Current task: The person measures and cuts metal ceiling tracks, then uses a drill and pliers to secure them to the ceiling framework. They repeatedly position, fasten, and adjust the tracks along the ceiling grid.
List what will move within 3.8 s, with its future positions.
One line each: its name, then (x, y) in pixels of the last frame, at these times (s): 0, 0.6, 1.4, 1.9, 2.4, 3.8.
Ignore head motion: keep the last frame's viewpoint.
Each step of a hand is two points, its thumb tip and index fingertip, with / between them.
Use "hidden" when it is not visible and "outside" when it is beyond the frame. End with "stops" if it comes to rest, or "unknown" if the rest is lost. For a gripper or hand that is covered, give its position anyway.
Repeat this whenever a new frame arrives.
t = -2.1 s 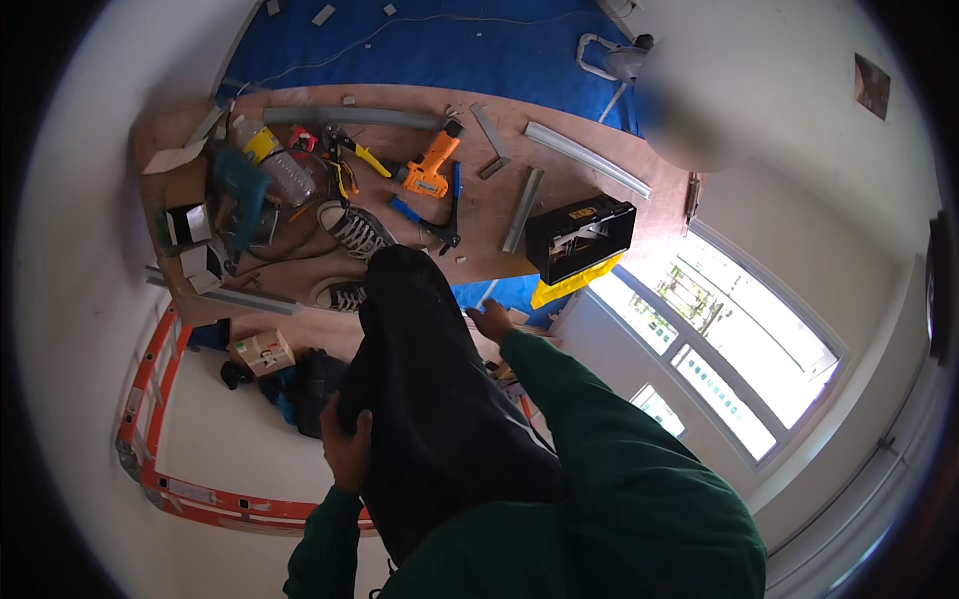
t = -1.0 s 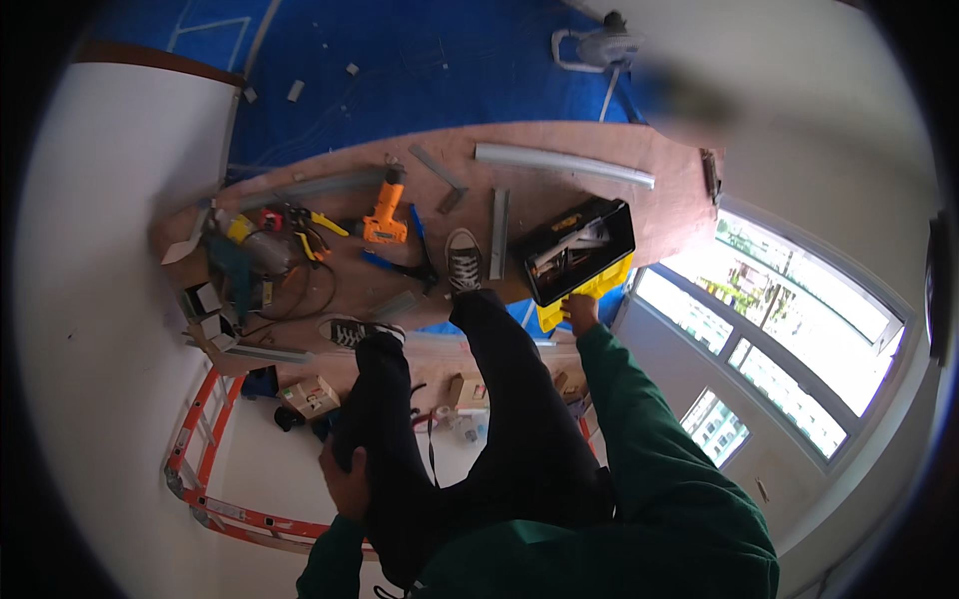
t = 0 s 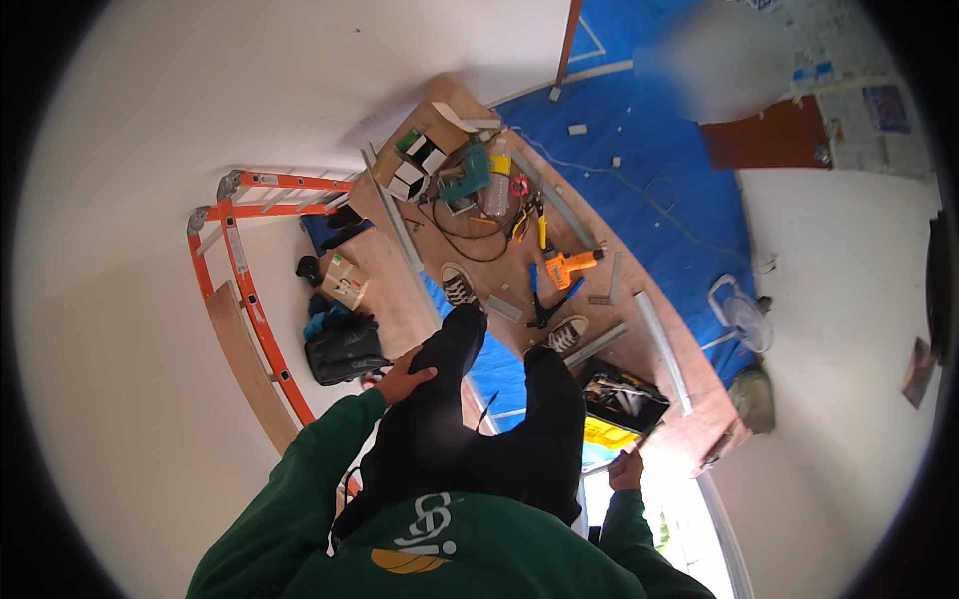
claw hammer with wooden handle: (640, 443) (734, 296) (654, 141) hidden hidden hidden
left hand: (432, 372)/(420, 348) (268, 336)/(268, 327) (92, 314)/(85, 284) unknown
right hand: (635, 444)/(627, 455) (725, 269)/(713, 289) (625, 189)/(630, 165) unknown

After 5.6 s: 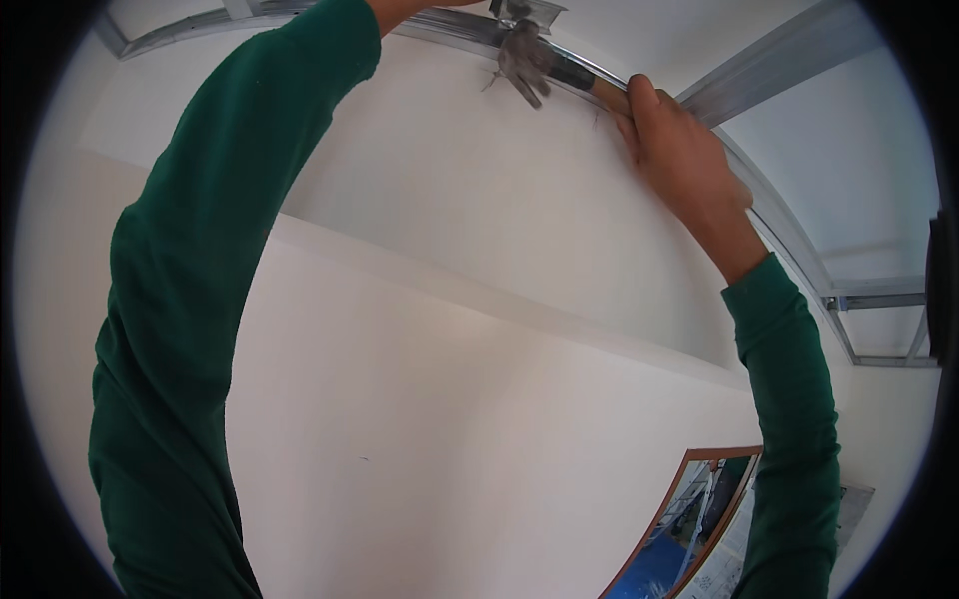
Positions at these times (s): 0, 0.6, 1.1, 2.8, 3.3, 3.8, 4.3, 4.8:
claw hammer with wooden handle: (590, 82) (572, 96) (590, 100) (812, 258) outside hidden hidden hidden
right hand: (612, 121)/(640, 110) (591, 121)/(618, 105) (608, 129)/(634, 120) (766, 286)/(774, 273) outside unknown

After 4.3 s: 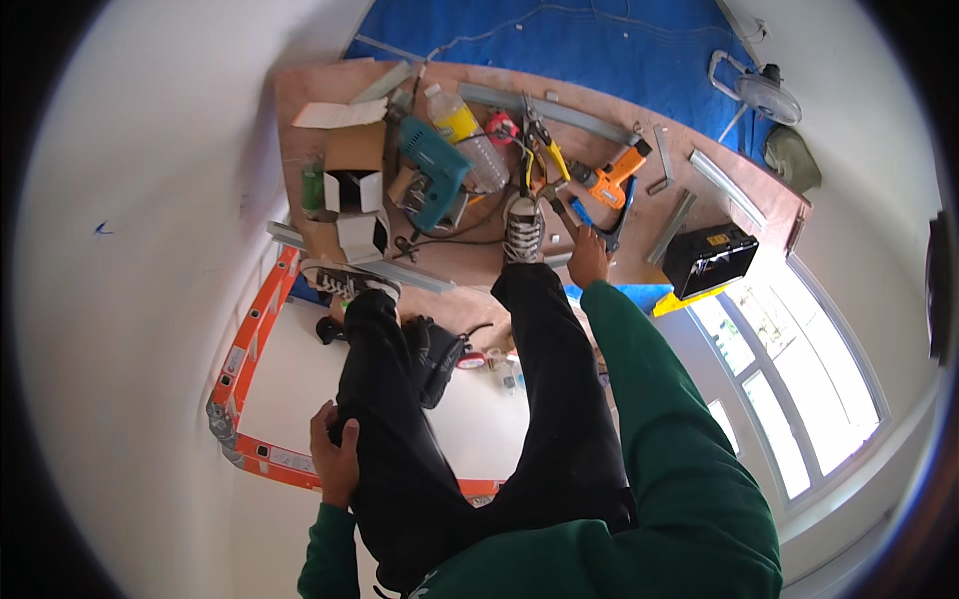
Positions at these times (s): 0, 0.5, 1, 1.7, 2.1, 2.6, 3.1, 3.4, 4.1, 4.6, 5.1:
long grey metal ceiling track: (360, 261) (360, 261) (367, 262) (288, 423) hidden hidden hidden hidden hidden hidden hidden
left hand: (355, 425)/(332, 406) (353, 359)/(337, 345) (287, 219)/(292, 227) (184, 444)/(185, 434) unknown
right hand: (578, 254)/(580, 237) (542, 265)/(552, 251) (507, 318)/(519, 282) (437, 443)/(414, 396) unknown

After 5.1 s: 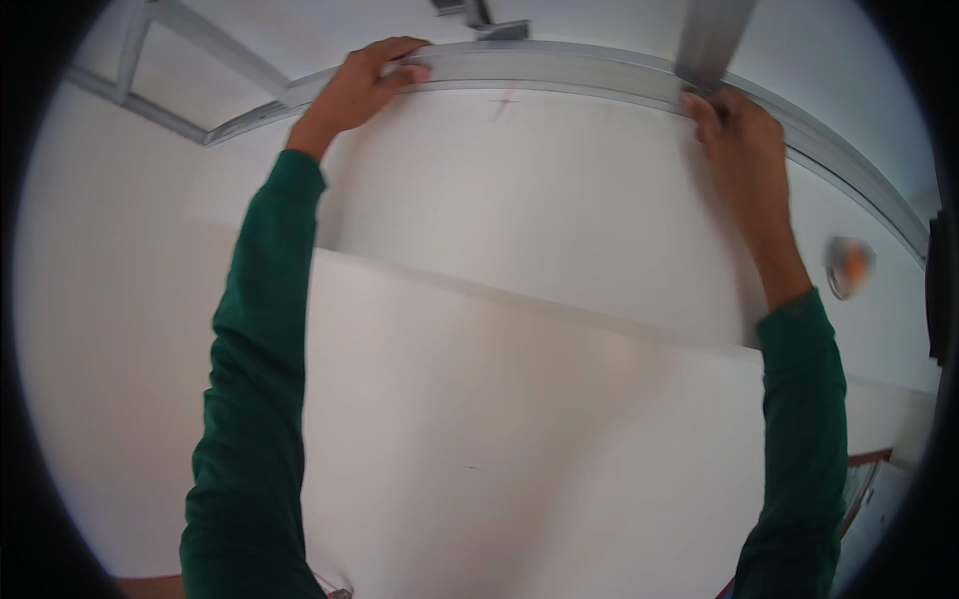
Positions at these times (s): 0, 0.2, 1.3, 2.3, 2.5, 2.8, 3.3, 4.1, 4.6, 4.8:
long grey metal ceiling track: (509, 66) (524, 61) (538, 61) (503, 59) (501, 61) (499, 61) (501, 60) (500, 67) (491, 75) (491, 71)
left hand: (425, 68)/(422, 45) (432, 68)/(429, 38) (484, 57)/(479, 20) (454, 67)/(432, 45) (456, 71)/(432, 47) (453, 67)/(433, 50) (458, 63)/(431, 51) (456, 68)/(443, 59) (469, 84)/(450, 69) (471, 66)/(445, 54)
right hand: (687, 95)/(710, 122) (687, 88)/(708, 120) (703, 95)/(713, 97) (619, 64)/(629, 55) (626, 69)/(635, 63) (632, 68)/(635, 64) (615, 107)/(612, 58) outside outside outside

